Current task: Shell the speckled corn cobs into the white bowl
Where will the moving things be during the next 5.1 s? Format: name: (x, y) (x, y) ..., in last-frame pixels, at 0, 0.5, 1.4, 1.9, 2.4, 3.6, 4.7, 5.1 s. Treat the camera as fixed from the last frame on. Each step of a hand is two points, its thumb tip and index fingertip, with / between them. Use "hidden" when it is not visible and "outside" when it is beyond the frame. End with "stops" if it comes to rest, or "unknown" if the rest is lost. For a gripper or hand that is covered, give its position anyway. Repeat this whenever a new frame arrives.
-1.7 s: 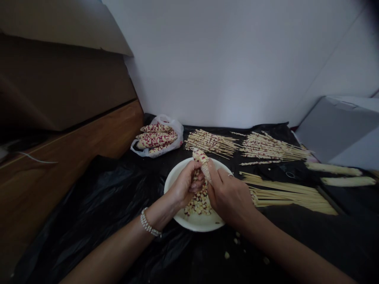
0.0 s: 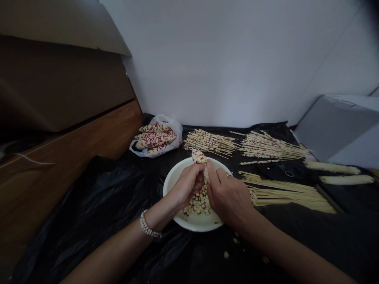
left hand: (206, 166)/(201, 176) (205, 174)/(199, 177) (202, 167)/(196, 175) (205, 165)/(199, 178) (207, 168)/(199, 176) (203, 164)/(201, 173) (203, 168)/(201, 177) (201, 157)/(204, 170)

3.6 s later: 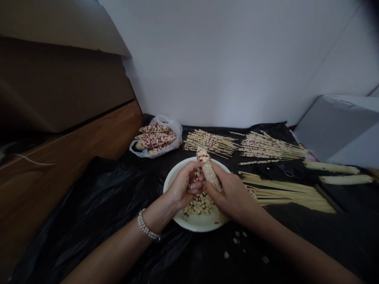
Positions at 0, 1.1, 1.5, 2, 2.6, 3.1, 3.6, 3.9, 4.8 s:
left hand: (203, 165)/(201, 173) (203, 168)/(201, 178) (201, 158)/(204, 170) (206, 164)/(204, 176) (202, 177)/(198, 178) (203, 164)/(202, 170) (202, 174)/(197, 177) (203, 158)/(204, 174) (202, 166)/(202, 170)

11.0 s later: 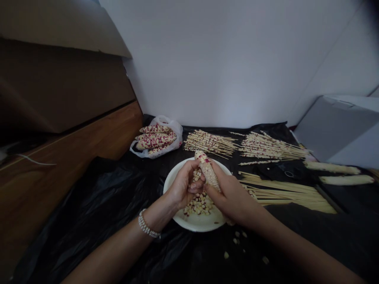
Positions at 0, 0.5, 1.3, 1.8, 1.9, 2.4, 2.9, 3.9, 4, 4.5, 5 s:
left hand: (200, 162)/(204, 170) (200, 174)/(200, 178) (206, 160)/(204, 176) (200, 168)/(201, 177) (199, 171)/(201, 176) (201, 166)/(202, 178) (202, 174)/(201, 182) (202, 172)/(199, 177) (201, 172)/(200, 176) (202, 173)/(202, 176) (201, 162)/(201, 170)

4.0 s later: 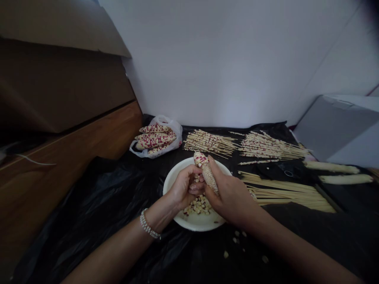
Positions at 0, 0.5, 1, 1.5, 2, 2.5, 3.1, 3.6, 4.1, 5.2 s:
left hand: (201, 172)/(199, 176) (202, 173)/(202, 176) (201, 162)/(201, 170) (201, 160)/(203, 169) (201, 166)/(200, 172) stops

